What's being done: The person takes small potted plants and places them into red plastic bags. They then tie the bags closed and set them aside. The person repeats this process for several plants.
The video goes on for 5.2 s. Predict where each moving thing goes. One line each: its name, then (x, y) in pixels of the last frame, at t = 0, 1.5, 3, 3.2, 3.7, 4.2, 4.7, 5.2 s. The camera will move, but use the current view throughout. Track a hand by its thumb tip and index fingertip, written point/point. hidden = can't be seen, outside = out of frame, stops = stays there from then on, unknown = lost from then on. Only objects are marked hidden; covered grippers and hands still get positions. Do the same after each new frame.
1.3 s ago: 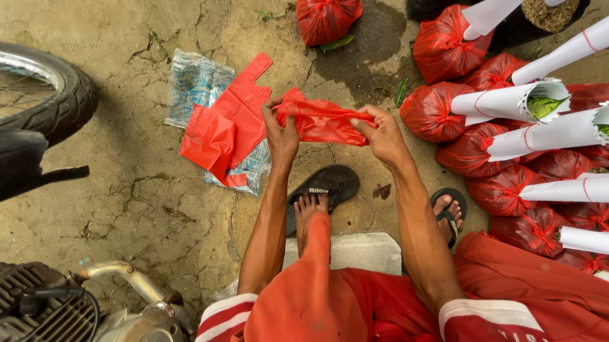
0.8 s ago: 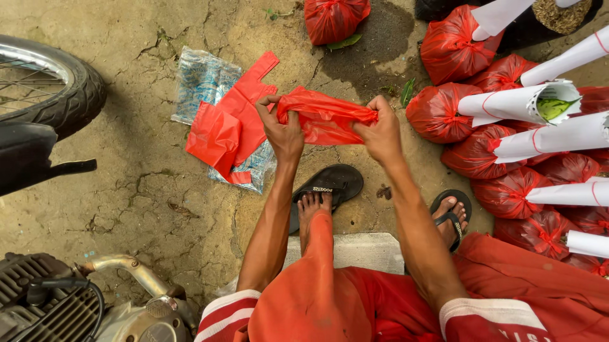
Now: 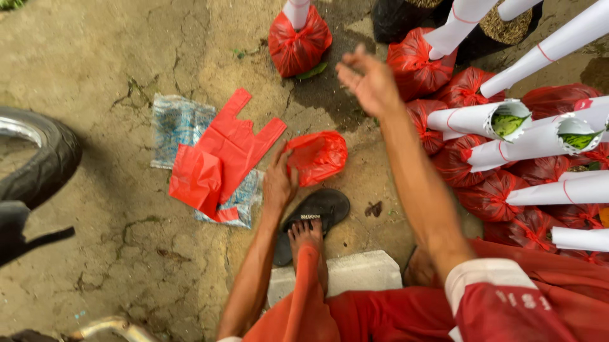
red plastic bag: (317, 157) (301, 175) (294, 181) (295, 182) (295, 178) (296, 188) (324, 151) (319, 150)
potted seedling in white paper sleeve: (404, 16) (357, 148) (338, 172) (326, 178) (344, 171) (315, 173) (322, 195) (322, 201)
left hand: (291, 168)/(290, 151) (309, 190)/(290, 146) (282, 168)/(286, 153) (281, 163)/(276, 154) (284, 161)/(291, 165) (273, 164)/(278, 165) (310, 167)/(313, 161) (313, 175)/(314, 171)
right hand: (363, 52)/(354, 53) (367, 164)/(357, 156) (347, 176)/(348, 181) (346, 174)/(342, 178) (348, 178)/(348, 182) (346, 155)/(346, 155) (339, 155)/(344, 149) (340, 146)/(344, 150)

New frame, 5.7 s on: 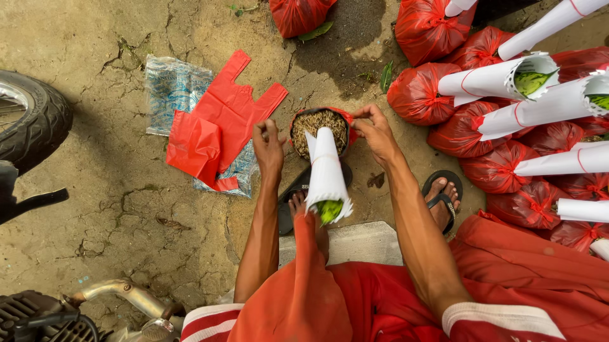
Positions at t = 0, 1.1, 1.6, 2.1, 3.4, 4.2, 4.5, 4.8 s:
red plastic bag: (348, 128) (343, 128) (298, 137) (340, 118) (326, 92) (347, 122) (340, 127) (331, 118)
potted seedling in white paper sleeve: (323, 147) (313, 136) (319, 137) (308, 126) (340, 124) (328, 134) (323, 131) (311, 135)
left hand: (273, 121)/(277, 120) (281, 127)/(274, 126) (284, 115)/(277, 125) (283, 129)/(271, 106) (319, 103)/(318, 97) (289, 132)/(276, 134) (300, 117)/(294, 125) (295, 108)/(284, 118)
right hand: (354, 120)/(355, 119) (355, 128)/(363, 129) (350, 126)/(356, 132) (374, 124)/(364, 117) (337, 92)/(328, 95) (357, 109)/(358, 110) (345, 107)/(356, 115) (341, 97)/(352, 117)

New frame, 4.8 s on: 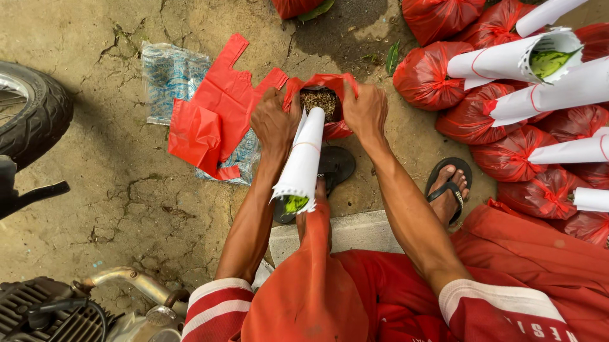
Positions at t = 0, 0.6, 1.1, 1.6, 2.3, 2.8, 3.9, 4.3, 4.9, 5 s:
red plastic bag: (335, 103) (312, 116) (312, 109) (315, 112) (321, 105) (317, 93) (325, 99) (348, 113) (336, 97) (340, 103)
potted seedling in white paper sleeve: (314, 122) (333, 98) (336, 109) (337, 120) (337, 130) (336, 123) (347, 111) (336, 93) (365, 94) (365, 89)
left hand: (296, 92)/(286, 103) (302, 85)/(286, 106) (300, 74)/(284, 100) (320, 77)/(324, 79) (314, 63)/(321, 66) (321, 113)/(299, 121) (339, 110)/(318, 101) (338, 109)/(323, 109) (348, 119)/(352, 105) (348, 121)/(353, 104)
right hand: (346, 80)/(358, 102) (355, 85)/(363, 71) (336, 83)/(335, 73) (330, 86)/(330, 82) (329, 91)/(332, 97) (357, 107)/(379, 112) (348, 136)/(351, 128) (335, 131)/(331, 124) (354, 123)/(354, 119) (359, 124)/(358, 117)

